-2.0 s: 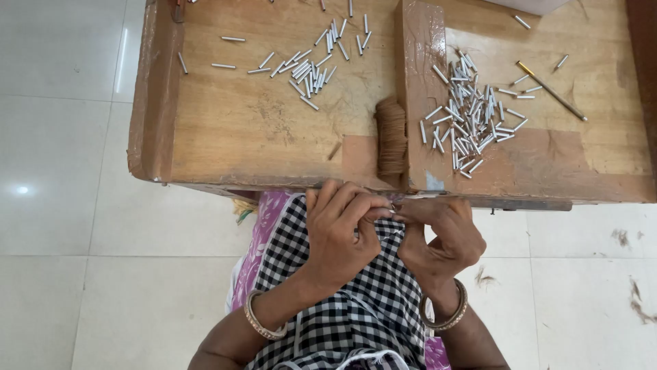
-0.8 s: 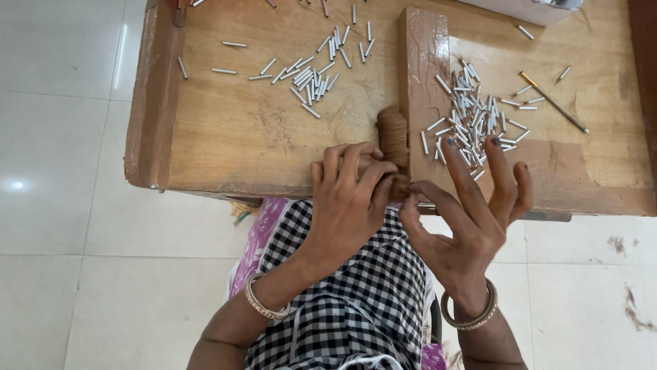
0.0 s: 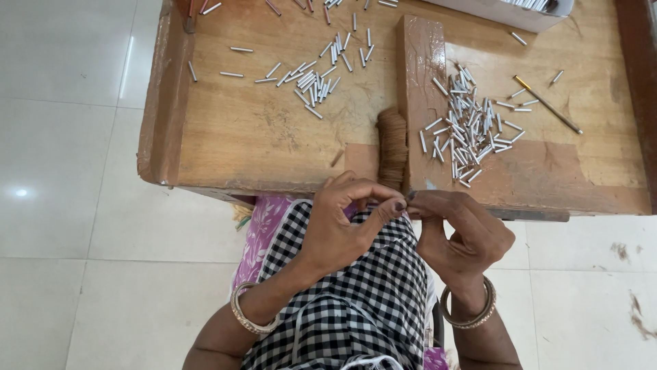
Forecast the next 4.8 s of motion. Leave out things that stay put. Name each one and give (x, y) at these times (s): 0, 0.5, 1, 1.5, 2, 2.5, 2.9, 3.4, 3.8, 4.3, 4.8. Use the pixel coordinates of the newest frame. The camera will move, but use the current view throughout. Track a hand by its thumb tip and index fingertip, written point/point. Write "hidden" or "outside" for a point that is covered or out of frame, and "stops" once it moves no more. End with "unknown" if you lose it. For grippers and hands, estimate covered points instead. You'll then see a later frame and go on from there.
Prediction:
small silver metal tube: (313, 112) (309, 126) (407, 204) (401, 197) (393, 196) (394, 214) hidden hidden hidden hidden hidden
left hand: (401, 208)/(398, 203) (310, 120)/(310, 115) (393, 204)/(396, 194) (394, 193)/(387, 188) (385, 192)/(381, 185) (382, 206)/(381, 208) (391, 212)/(377, 167) (390, 183)/(391, 163) (393, 180)/(397, 159) (401, 202)/(401, 193) (396, 202)/(394, 194)
right hand: (430, 194)/(421, 195) (426, 196)/(414, 193) (420, 201)/(426, 198) (425, 196)/(417, 192) (411, 199)/(403, 187) (414, 210)/(406, 210) (428, 177)/(435, 167) (399, 179)/(403, 174) (419, 197)/(424, 193) (423, 196)/(422, 192) (412, 194)/(412, 193)

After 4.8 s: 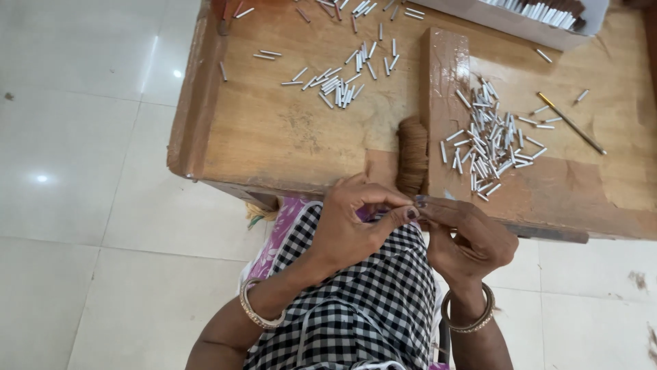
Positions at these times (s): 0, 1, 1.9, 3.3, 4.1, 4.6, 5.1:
small silver metal tube: (325, 101) (417, 213) (406, 202) (407, 214) (413, 216) (411, 213) hidden
left hand: (409, 212)/(407, 204) (406, 216)/(407, 206) (394, 201)/(394, 193) (384, 210)/(396, 209) (392, 208)/(398, 215) (394, 205)/(399, 208) (401, 222)/(390, 174)
right hand: (425, 205)/(425, 204) (433, 209)/(435, 207) (429, 209)/(419, 195) (424, 220)/(420, 212) (428, 213)/(423, 213) (427, 214)/(423, 213) (421, 190)/(427, 183)

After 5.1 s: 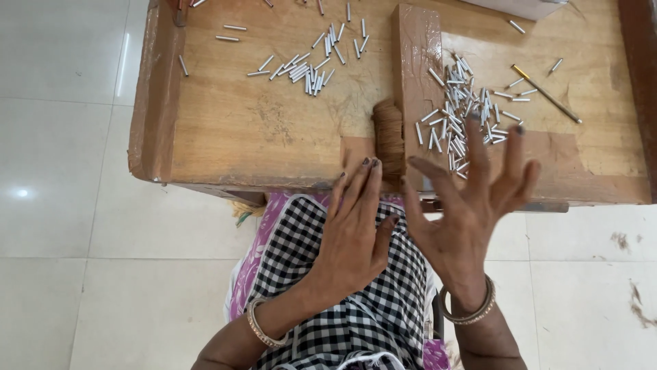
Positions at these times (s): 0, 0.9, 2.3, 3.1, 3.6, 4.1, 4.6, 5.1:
small silver metal tube: (259, 73) (259, 73) (265, 102) (404, 198) (392, 195) (388, 200) (389, 206) (416, 173)
tuft of brown bristles: hidden (403, 190) (396, 191) (413, 200) hidden hidden hidden hidden
left hand: (388, 213)/(372, 164) (387, 181)/(393, 160) (263, 95)/(257, 90) (384, 190)/(386, 184) (373, 189)/(376, 182) (375, 192)/(375, 191) (375, 192)/(378, 196) (385, 194)/(383, 172)
right hand: (408, 177)/(413, 169) (419, 195)/(424, 193) (418, 188)/(409, 184) (432, 191)/(423, 191) (413, 198)/(404, 179) (413, 191)/(405, 192) (413, 201)/(403, 198) (438, 181)/(436, 175)

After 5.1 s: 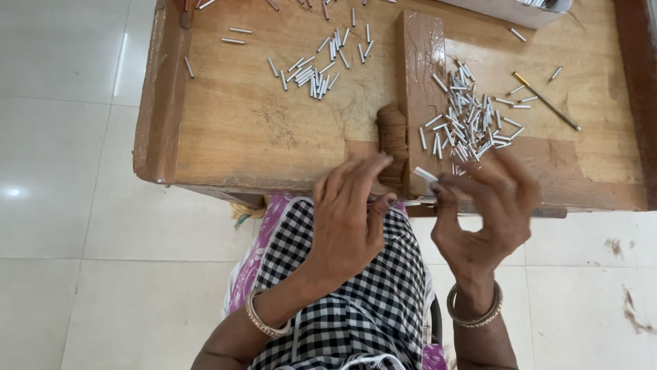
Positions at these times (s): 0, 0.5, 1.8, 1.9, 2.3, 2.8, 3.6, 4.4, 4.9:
small silver metal tube: (273, 67) (273, 67) (273, 67) (273, 67) (277, 75) (417, 194) (410, 199) (392, 195) (390, 198)
left hand: (391, 196)/(390, 174) (389, 171)/(389, 141) (407, 200)/(402, 196) (411, 201)/(407, 196) (289, 79)/(270, 68) (394, 182)/(393, 179) (388, 194)/(389, 193) (383, 190)/(379, 183) (380, 194)/(377, 191)
right hand: (445, 184)/(443, 178) (402, 165)/(404, 159) (436, 197)/(427, 187) (435, 195)/(427, 188) (437, 190)/(427, 184) (432, 194)/(432, 193) (430, 192)/(425, 193) (412, 193)/(403, 183) (415, 196)/(406, 191)

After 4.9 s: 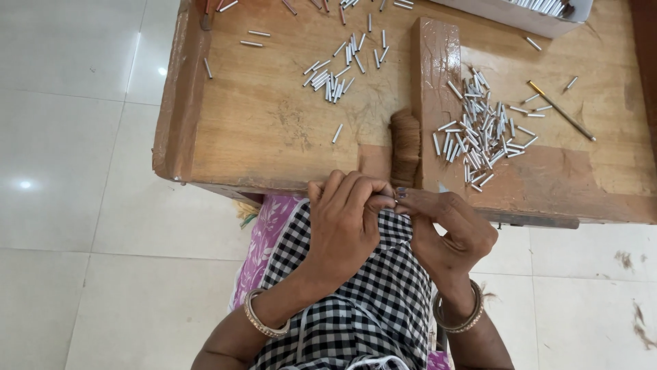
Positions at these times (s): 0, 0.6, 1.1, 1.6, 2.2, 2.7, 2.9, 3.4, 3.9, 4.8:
small silver metal tube: (396, 200) (400, 200) (402, 206) (403, 214) hidden hidden hidden hidden hidden hidden
small silver metal tube: (338, 134) (338, 134) (338, 134) (338, 134) (338, 134) (338, 134) (338, 134) (338, 134) (336, 144) (413, 199)
tuft of brown bristles: hidden hidden hidden hidden hidden (420, 190) (419, 192) (414, 204) (410, 199) (416, 204)
left hand: (385, 196)/(382, 193) (376, 195)/(381, 196) (381, 201)/(385, 204) (392, 210)/(390, 207) (398, 181)/(401, 150) (408, 181)/(414, 159) (413, 193)/(412, 183) (412, 210)/(409, 205) (333, 141)/(326, 133) (395, 195)/(393, 189)
right hand: (420, 200)/(411, 194) (416, 205)/(425, 189) (411, 206)/(422, 196) (423, 206)/(418, 208) (410, 173)/(414, 168) (432, 192)/(437, 190) (425, 198)/(443, 173) (438, 194)/(428, 196) (433, 199)/(422, 197) (426, 199)/(421, 184)

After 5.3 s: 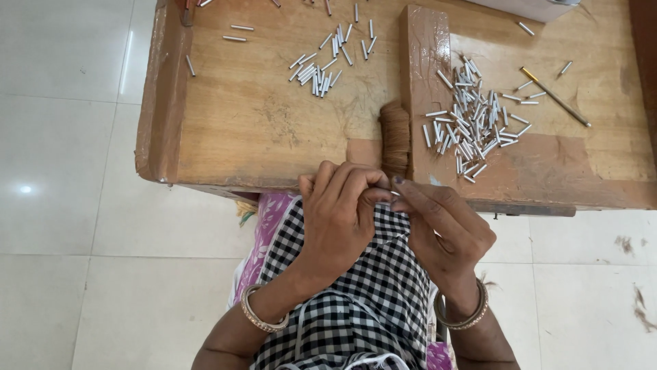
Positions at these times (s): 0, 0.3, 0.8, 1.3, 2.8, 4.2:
small silver metal tube: (394, 193) (391, 198) (390, 202) (396, 210) hidden hidden
tuft of brown bristles: hidden hidden hidden hidden (406, 179) (431, 189)
left hand: (377, 190)/(381, 183) (381, 194)/(384, 184) (378, 196)/(384, 194) (376, 203)/(384, 205) (393, 178)/(393, 160) (349, 96)/(344, 78)
right hand: (410, 195)/(405, 179) (409, 189)/(403, 188) (417, 194)/(405, 196) (414, 210)/(409, 211) (416, 184)/(419, 176) (454, 187)/(442, 191)

